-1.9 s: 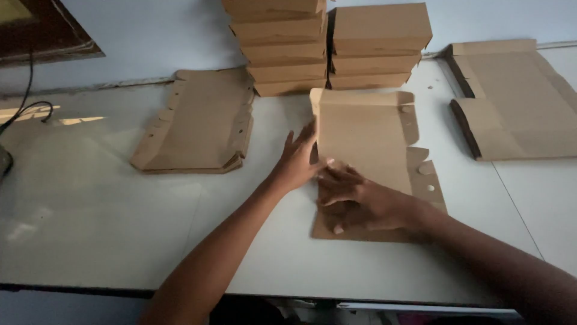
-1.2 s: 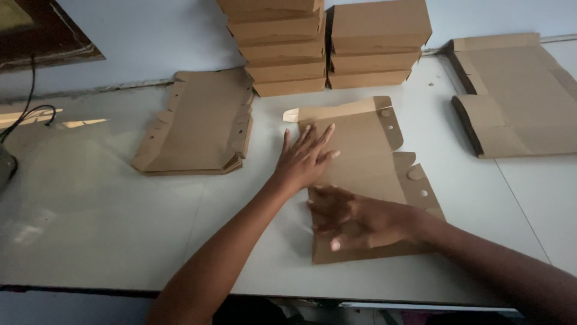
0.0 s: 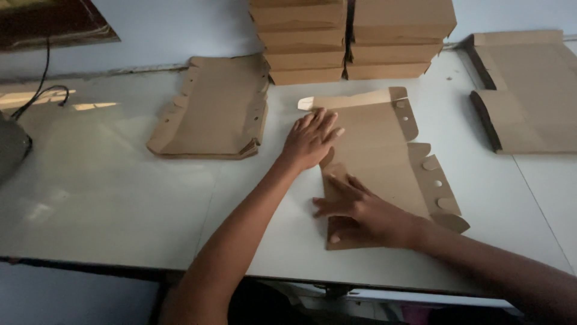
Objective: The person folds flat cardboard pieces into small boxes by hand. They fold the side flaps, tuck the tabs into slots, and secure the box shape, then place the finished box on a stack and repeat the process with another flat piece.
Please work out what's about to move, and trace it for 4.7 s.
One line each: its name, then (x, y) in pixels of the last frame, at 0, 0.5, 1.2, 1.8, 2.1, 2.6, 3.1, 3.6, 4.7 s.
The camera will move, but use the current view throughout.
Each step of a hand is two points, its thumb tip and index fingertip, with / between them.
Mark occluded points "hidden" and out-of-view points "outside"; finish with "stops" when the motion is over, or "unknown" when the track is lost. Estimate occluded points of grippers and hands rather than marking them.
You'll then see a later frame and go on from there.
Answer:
brown cardboard box blank: (379, 167) (372, 172) (368, 178) (365, 176) (365, 175) (367, 187) (364, 190) stops
left hand: (343, 136)/(338, 116) (328, 131)/(300, 98) (328, 132)/(316, 109) (327, 127)/(319, 111) (342, 117)/(335, 100) (364, 134)/(369, 114) (367, 134)/(369, 115) (365, 134)/(366, 113) (365, 138)/(368, 122)
right hand: (329, 244)/(317, 220) (327, 252)/(307, 227) (328, 259)/(302, 235) (388, 125)/(403, 97) (386, 128)/(390, 95) (380, 130)/(371, 111) (374, 122)/(370, 107) (399, 113)/(401, 83) (388, 159)/(382, 145)

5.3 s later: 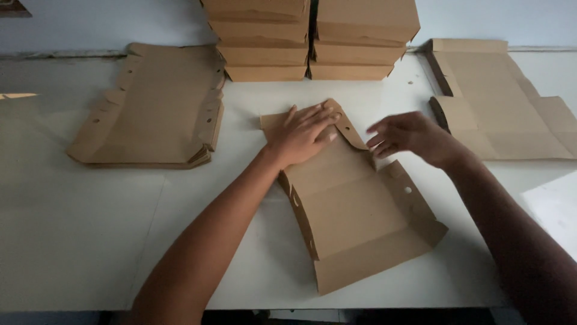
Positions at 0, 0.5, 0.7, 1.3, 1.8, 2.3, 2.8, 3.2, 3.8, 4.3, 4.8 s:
brown cardboard box blank: (343, 191) (340, 192) (337, 193) (339, 194) (339, 192) (330, 193) (327, 196) (328, 195) (330, 191) (310, 175) (308, 171)
left hand: (337, 136)/(337, 123) (343, 153)/(351, 142) (348, 161)/(359, 150) (347, 164)/(351, 161) (346, 162)/(352, 158) (358, 169)/(363, 156) (358, 180)/(359, 160) (356, 186)/(354, 167) (349, 178)/(347, 161) (327, 160)/(312, 138) (325, 156)/(318, 135)
right hand: (378, 130)/(366, 131) (370, 157)/(370, 148) (367, 152)/(378, 148) (373, 172)/(378, 159) (385, 147)/(375, 149) (360, 188)/(380, 181) (361, 187)/(382, 182) (371, 171)/(391, 172) (400, 220)/(399, 201) (405, 186)/(405, 199) (388, 193)/(397, 192)

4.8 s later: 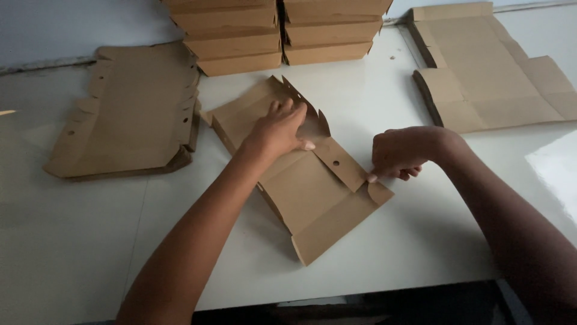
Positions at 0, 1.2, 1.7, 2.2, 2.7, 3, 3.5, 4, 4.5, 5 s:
brown cardboard box blank: (293, 164) (294, 165) (294, 162) (318, 141) (320, 136) (329, 131) (342, 123) stops
left hand: (309, 147)/(300, 126) (306, 142)/(295, 126) (312, 277)/(300, 200) (310, 207)/(282, 188) (302, 181)/(295, 160) (295, 167)/(275, 146) (319, 148)/(288, 120) (313, 160)/(314, 167) (324, 154)/(321, 166) (328, 164)/(324, 171)
right hand: (377, 179)/(387, 176) (390, 211)/(361, 185) (384, 194)/(372, 155) (384, 137)/(383, 134) (361, 171)/(353, 146) (327, 191)/(301, 187) (325, 169)/(317, 162) (332, 174)/(319, 163) (356, 158)/(346, 153) (349, 168)/(336, 154)

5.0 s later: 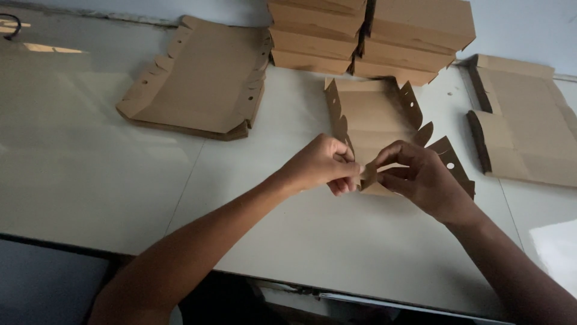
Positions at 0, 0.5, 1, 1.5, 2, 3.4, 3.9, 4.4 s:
brown cardboard box blank: (386, 137) (386, 136) (385, 136) (366, 135) (364, 145) (360, 133) (359, 136) (371, 139)
left hand: (364, 172)/(357, 178) (365, 173)/(360, 179) (366, 173)/(362, 181) (323, 154)/(308, 159) (388, 210)/(425, 206) (390, 193)/(397, 181) (384, 201)/(405, 181) (340, 133)/(309, 134)
right hand: (379, 183)/(371, 166) (378, 182)/(373, 166) (371, 190)/(361, 164) (409, 147)/(404, 145) (405, 189)/(399, 194) (392, 202)/(393, 177) (381, 203)/(392, 175) (456, 158)/(455, 157)

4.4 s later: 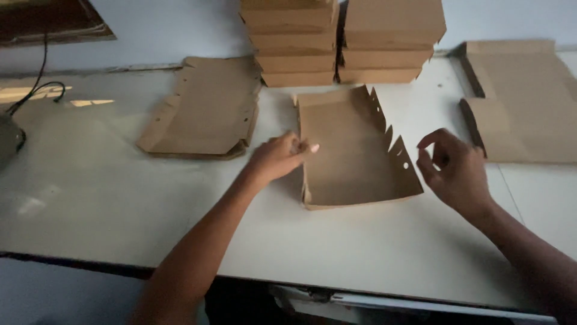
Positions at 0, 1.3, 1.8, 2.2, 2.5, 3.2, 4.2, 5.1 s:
brown cardboard box blank: (347, 149) (393, 123) (392, 147) (390, 136) (390, 132) (392, 131) (390, 142) (393, 134)
left hand: (317, 148)/(294, 153) (330, 145)/(325, 144) (323, 142)/(329, 146) (327, 145)/(330, 150) (328, 147)/(330, 151) (332, 153)/(331, 159) (324, 156)/(316, 159) (334, 151)/(320, 134)
right hand: (425, 154)/(424, 153) (322, 159)/(327, 148) (322, 164)/(327, 161) (336, 142)/(325, 146) (341, 144)/(333, 148) (344, 150)/(342, 147) (346, 166)/(342, 157) (346, 167)/(343, 165)

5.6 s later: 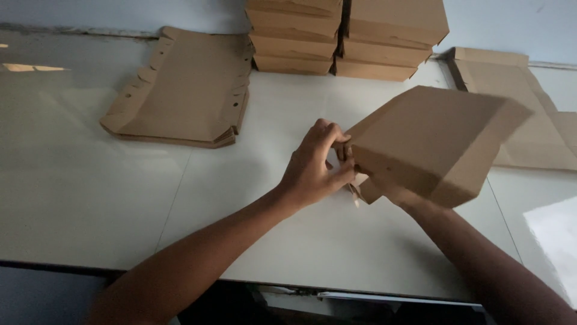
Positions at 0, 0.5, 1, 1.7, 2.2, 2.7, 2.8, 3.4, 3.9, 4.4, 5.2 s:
brown cardboard box blank: (424, 146) (342, 127) (347, 122) (291, 131) (286, 117) (295, 106) (288, 110) (292, 134) (292, 131) (286, 133) (304, 133)
left hand: (349, 164)/(344, 144) (290, 129)/(290, 122) (291, 118)/(266, 82) (340, 142)/(328, 119) (331, 127)/(331, 122) (341, 133)/(337, 133) (339, 134)/(336, 133) (328, 152)/(322, 141) (314, 155)/(310, 144) (291, 182)/(290, 174) (362, 153)/(359, 142)
right hand: (353, 171)/(345, 162) (368, 152)/(370, 152) (379, 142)/(382, 136) (358, 180)/(363, 126) (351, 177)/(350, 145) (328, 182)/(360, 138) (344, 178)/(361, 141) (364, 146)/(361, 146) (360, 151)/(356, 148) (360, 152)/(360, 151) (359, 152)/(366, 154)

